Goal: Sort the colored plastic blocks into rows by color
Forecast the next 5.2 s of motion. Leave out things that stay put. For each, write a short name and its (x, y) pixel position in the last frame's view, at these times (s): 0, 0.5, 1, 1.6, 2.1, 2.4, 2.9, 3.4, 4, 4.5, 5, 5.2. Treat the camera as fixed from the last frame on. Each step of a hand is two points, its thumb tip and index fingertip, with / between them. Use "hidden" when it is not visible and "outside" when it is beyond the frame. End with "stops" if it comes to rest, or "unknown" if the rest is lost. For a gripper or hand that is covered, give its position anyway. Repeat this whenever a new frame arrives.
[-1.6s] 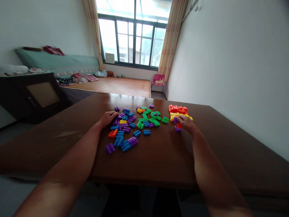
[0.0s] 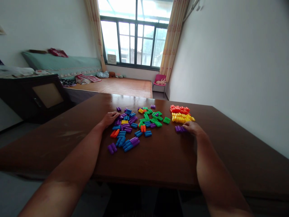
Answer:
purple plastic block: (153, 126) (153, 126) (157, 126) (173, 118) (189, 129) (188, 129) stops
purple plastic block: (135, 141) (135, 141) (135, 141) (135, 141) (135, 141) (135, 141) (134, 141) (171, 117) (178, 127) stops
left hand: (121, 114)/(121, 116) (121, 115)/(122, 116) (121, 115)/(122, 116) (121, 115)/(121, 116) (121, 115)/(121, 116) (121, 115)/(121, 116) (121, 115)/(122, 116) (121, 115)/(122, 116) (121, 115)/(122, 116) (121, 115)/(122, 116) (125, 117)/(127, 118) (126, 115)/(128, 116)
right hand: (183, 126)/(184, 127) (151, 130)/(149, 123) (156, 130)/(155, 127) (171, 122)/(171, 119) (190, 132)/(187, 125) (189, 130)/(183, 122) (133, 149)/(130, 139) (170, 121)/(167, 115) (180, 131)/(175, 124) (178, 130)/(175, 126) (168, 123)/(166, 120) (161, 125)/(158, 122)

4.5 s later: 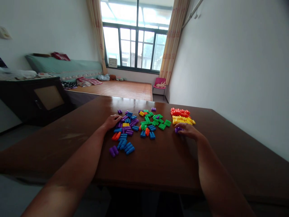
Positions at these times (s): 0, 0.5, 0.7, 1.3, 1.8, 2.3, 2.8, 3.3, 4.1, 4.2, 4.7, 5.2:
purple plastic block: hidden hidden hidden hidden (126, 120) (146, 121) (182, 134) (180, 134) (178, 136) stops
purple plastic block: hidden hidden hidden hidden hidden (122, 123) (122, 123) (122, 123) (126, 127) (126, 125) (168, 123) (184, 133)
left hand: (123, 117)/(123, 119) (127, 119)/(128, 120) (127, 118)/(129, 119) (118, 114)/(120, 116) (120, 115)/(122, 118) (122, 116)/(123, 118) (123, 117)/(123, 119) stops
right hand: (179, 132)/(176, 129) (169, 126)/(167, 123) (162, 128)/(159, 125) (121, 151)/(116, 148) (128, 123)/(125, 119) (144, 123)/(144, 121) (180, 137)/(186, 140) (179, 138)/(184, 139) (126, 128)/(125, 124) (125, 129)/(124, 125) (167, 127)/(168, 123) (180, 137)/(180, 132)

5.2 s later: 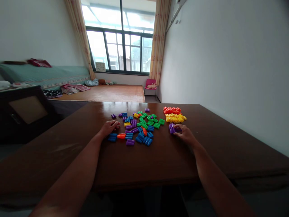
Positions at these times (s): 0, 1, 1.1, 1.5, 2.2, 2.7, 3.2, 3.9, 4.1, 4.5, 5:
purple plastic block: (134, 122) (134, 122) (134, 122) (134, 123) (131, 120) (185, 117) (185, 128) stops
purple plastic block: hidden hidden hidden hidden (128, 124) (123, 123) stops
left hand: (119, 122)/(120, 125) (116, 120)/(118, 122) (116, 120)/(118, 122) (116, 120)/(118, 123) (126, 125)/(128, 123) (122, 123)/(122, 123) stops
right hand: (174, 133)/(174, 128) (153, 138)/(150, 136) (145, 136)/(141, 135) (132, 128)/(133, 122) (131, 122)/(133, 121) (186, 117)/(188, 117) (187, 125)/(189, 128) (175, 136)/(175, 140) (175, 136)/(172, 136) (178, 135)/(175, 136) (178, 132)/(175, 130)

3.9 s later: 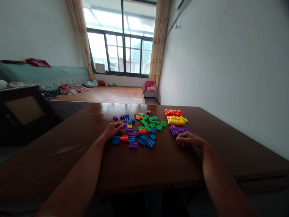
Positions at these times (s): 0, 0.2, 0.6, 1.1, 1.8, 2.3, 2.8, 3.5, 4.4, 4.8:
purple plastic block: (125, 125) (125, 126) (125, 126) (125, 126) (125, 125) (127, 125) (141, 122) (178, 127) hidden hidden
left hand: (125, 126)/(124, 125) (125, 126)/(124, 126) (125, 126)/(124, 126) (124, 126)/(124, 126) (125, 125)/(124, 125) (125, 126)/(125, 124) (125, 125)/(127, 125) (122, 123)/(123, 123) (119, 122)/(120, 122) (118, 121)/(119, 122)
right hand: (178, 139)/(177, 142) (178, 139)/(174, 138) (181, 137)/(178, 138) (180, 135)/(177, 132) (187, 132)/(184, 131) (139, 129)/(135, 126) (141, 122)/(143, 120) (177, 126)/(179, 128) (144, 118)/(143, 117) (143, 112)/(144, 113)

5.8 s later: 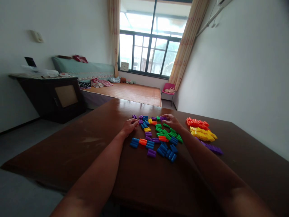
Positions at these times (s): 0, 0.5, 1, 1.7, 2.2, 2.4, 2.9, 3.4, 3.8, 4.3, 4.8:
purple plastic block: (165, 118) (215, 134) (209, 143) hidden hidden hidden hidden hidden hidden hidden hidden
purple plastic block: hidden (142, 118) (142, 118) (142, 118) (142, 118) (142, 118) (147, 116) (223, 140) (215, 144) hidden hidden
left hand: (140, 122)/(140, 123) (141, 123)/(140, 123) (142, 124)/(141, 124) (137, 124)/(137, 120) (135, 124)/(138, 122) (135, 123)/(137, 122) (134, 123)/(137, 122) (136, 124)/(137, 123) stops
right hand: (163, 121)/(163, 117) (218, 133)/(221, 134) (208, 142)/(211, 143) (205, 134)/(204, 135) (149, 124)/(147, 121) (141, 118)/(141, 114) (144, 117)/(144, 114) (220, 141)/(222, 137) (214, 148)/(212, 140) (200, 138)/(196, 133) (143, 124)/(143, 123)

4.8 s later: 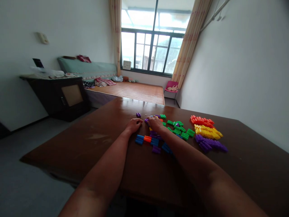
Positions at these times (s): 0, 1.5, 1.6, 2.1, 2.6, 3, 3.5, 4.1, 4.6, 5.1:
purple plastic block: (147, 121) (221, 144) (221, 144) hidden hidden hidden hidden hidden hidden hidden
purple plastic block: (158, 116) (158, 116) (158, 116) (158, 116) (158, 115) (174, 120) (219, 140) hidden hidden hidden
right hand: (147, 121)/(147, 120) (227, 137)/(225, 136) (220, 133)/(217, 131) (163, 121)/(161, 118) (158, 117)/(157, 115) (176, 122)/(174, 119) (219, 139)/(218, 139) (209, 145)/(210, 146) (209, 146)/(213, 149) (172, 136)/(170, 137)

